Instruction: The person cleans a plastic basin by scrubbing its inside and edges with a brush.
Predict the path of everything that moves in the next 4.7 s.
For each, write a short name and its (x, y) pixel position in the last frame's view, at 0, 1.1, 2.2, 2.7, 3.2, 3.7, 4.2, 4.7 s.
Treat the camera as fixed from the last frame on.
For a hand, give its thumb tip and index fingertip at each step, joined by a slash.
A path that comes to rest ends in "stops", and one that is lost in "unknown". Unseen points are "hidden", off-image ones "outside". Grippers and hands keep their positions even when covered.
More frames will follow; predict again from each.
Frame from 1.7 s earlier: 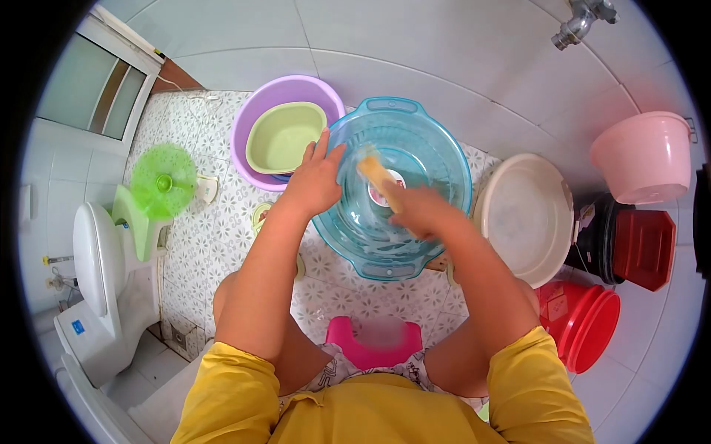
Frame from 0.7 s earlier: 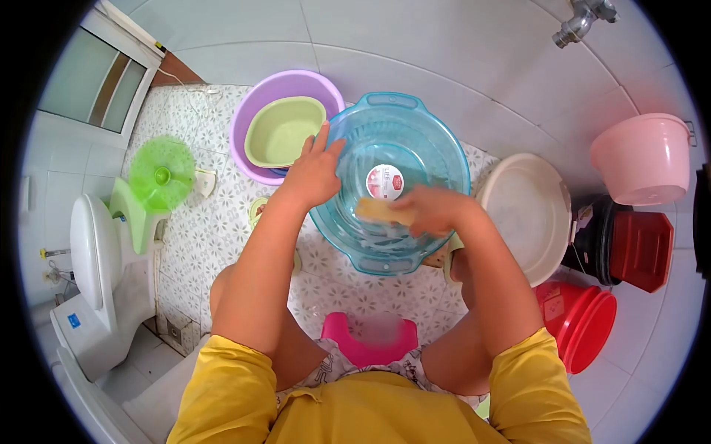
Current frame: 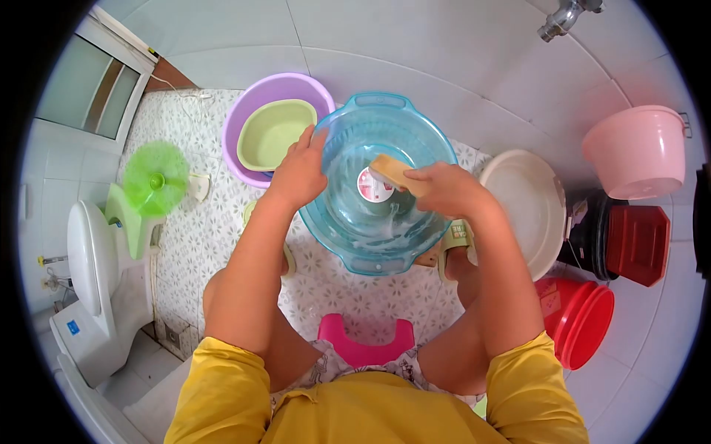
translucent blue plastic basin: (378, 183) (391, 187) (392, 194) stops
wooden scrub brush: (400, 175) (392, 167) (370, 222) (378, 230) (365, 208) (404, 230) (376, 187) (391, 193)
left hand: (313, 171)/(324, 128) (321, 204)/(303, 207) (307, 196)/(324, 140) (310, 195)/(328, 140) (316, 195)/(333, 139) (316, 192)/(335, 137) (313, 192)/(334, 137) (345, 174)/(335, 156)
right hand: (425, 210)/(412, 183) (393, 199)/(401, 177) (402, 252)/(374, 229) (418, 251)/(382, 229) (394, 234)/(374, 208) (437, 239)/(411, 220) (404, 199)/(387, 181) (404, 214)/(389, 199)

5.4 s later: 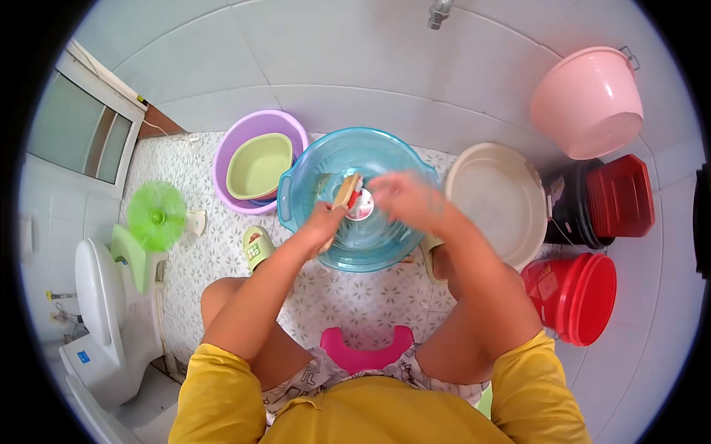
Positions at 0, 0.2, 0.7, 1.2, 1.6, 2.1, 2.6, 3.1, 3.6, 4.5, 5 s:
wooden scrub brush: (342, 200) (348, 200) (377, 184) (382, 220) (377, 195) (381, 204) (378, 207) (368, 231) (373, 230) (357, 241) (363, 227)
left hand: (346, 208)/(335, 209) (348, 226)/(338, 191) (367, 212)/(369, 180) (363, 246)/(377, 218) (366, 221)/(373, 192) (367, 233)/(379, 202) (372, 236)/(368, 200) (351, 253)/(360, 226) (355, 252)/(361, 223) (343, 264)/(349, 234) (356, 250)/(354, 217)
right hand: (380, 199)/(371, 188) (452, 153)/(447, 142) (435, 161)/(431, 149) (418, 172)/(421, 154) (416, 179)/(417, 153) (414, 187)/(412, 152) (403, 188)/(413, 153) (410, 187)/(412, 154) (409, 191)/(410, 151) stops

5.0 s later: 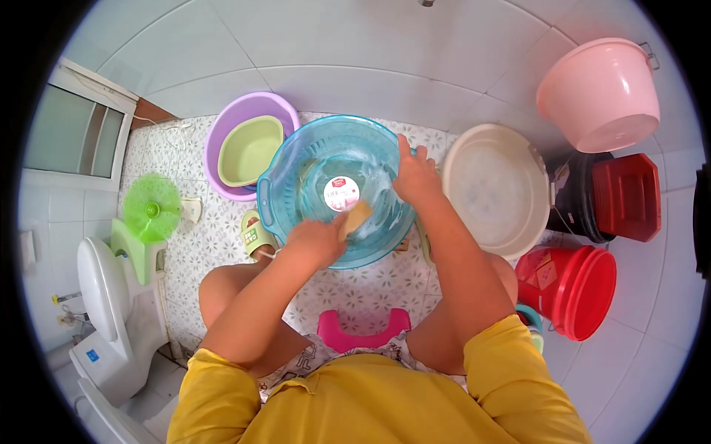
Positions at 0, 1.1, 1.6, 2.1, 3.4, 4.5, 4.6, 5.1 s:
wooden scrub brush: (353, 220) (367, 207) (355, 230) (366, 207) (350, 185) (361, 206) (357, 205) (322, 171)
left hand: (345, 244)/(344, 209) (354, 236)/(356, 204) (340, 254)/(347, 221) (353, 230)/(353, 197) (354, 215)/(338, 185) (343, 233)/(355, 198) (333, 229)/(355, 200) (317, 197)/(317, 167)

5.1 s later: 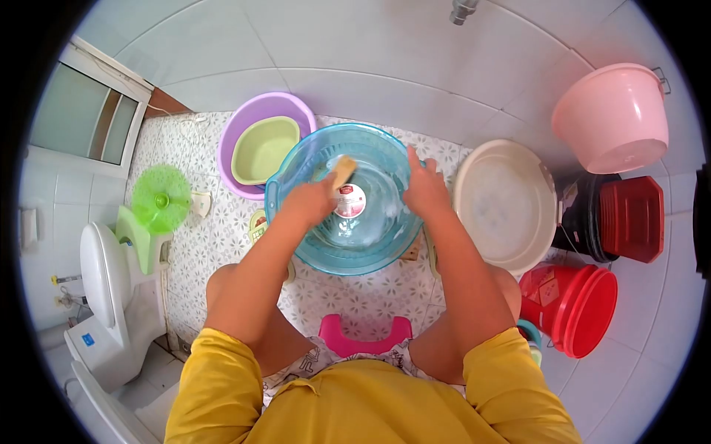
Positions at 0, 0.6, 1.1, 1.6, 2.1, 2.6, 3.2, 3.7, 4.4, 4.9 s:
wooden scrub brush: (339, 176) (342, 184) (374, 207) (370, 196) (363, 191) (365, 191) (355, 196) (363, 197) (372, 207) (337, 206)
left hand: (333, 202)/(334, 172) (346, 211)/(328, 182) (369, 232)/(359, 200) (360, 226)/(353, 193) (359, 221)/(351, 186) (360, 223)/(354, 188) (347, 227)/(344, 193) (351, 236)/(353, 201) (364, 239)/(360, 208) (328, 242)/(331, 210)

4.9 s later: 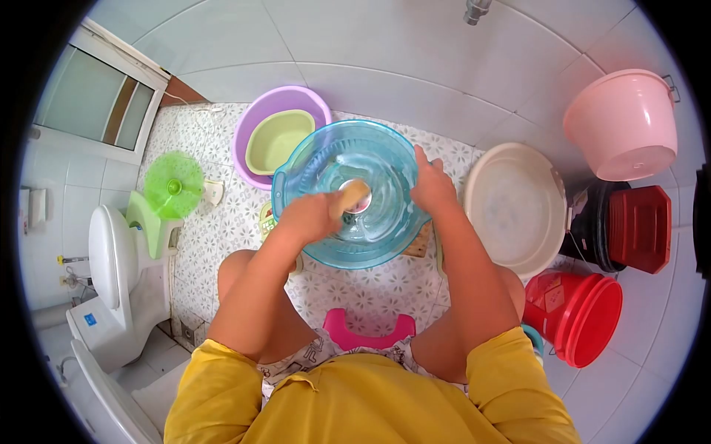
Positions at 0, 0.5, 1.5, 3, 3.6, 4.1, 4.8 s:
wooden scrub brush: (349, 198) (348, 228) (374, 189) (341, 202) (342, 196) (338, 217) (329, 196)
left hand: (338, 232)/(343, 202) (338, 247)/(343, 219) (363, 222)/(365, 187) (329, 232)/(335, 208) (330, 230)/(335, 201) (325, 238)/(331, 213) (322, 223)/(325, 198)
right hand: (416, 193)/(419, 149) (417, 192)/(419, 149) (416, 193)/(419, 149) (420, 191)/(417, 147) (421, 194)/(430, 153) (429, 194)/(444, 156) (433, 195)/(452, 157)

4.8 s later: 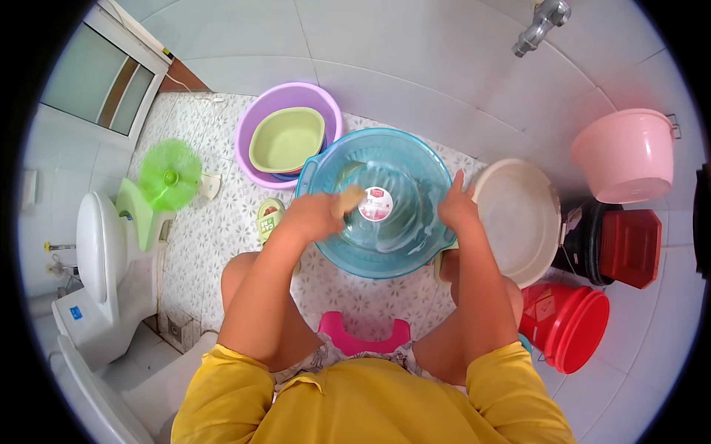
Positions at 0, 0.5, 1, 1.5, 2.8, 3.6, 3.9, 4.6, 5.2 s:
wooden scrub brush: (347, 202) (349, 220) (383, 179) (340, 197) (368, 180) (375, 183) (336, 198) (394, 201) (348, 186)
left hand: (339, 229)/(341, 203) (331, 238)/(340, 219) (377, 205)/(375, 174) (344, 223)/(331, 200) (373, 203)/(352, 177) (374, 212)/(370, 183) (344, 222)/(329, 199) (392, 231)/(387, 203) (355, 216)/(344, 190)
right hand: (446, 207)/(466, 172) (420, 194)/(426, 156) (442, 178)/(442, 148) (436, 188)/(439, 155) (433, 192)/(438, 171) (434, 191)/(437, 172) (431, 195)/(435, 167) (427, 198)/(430, 158) (426, 200)/(428, 158)

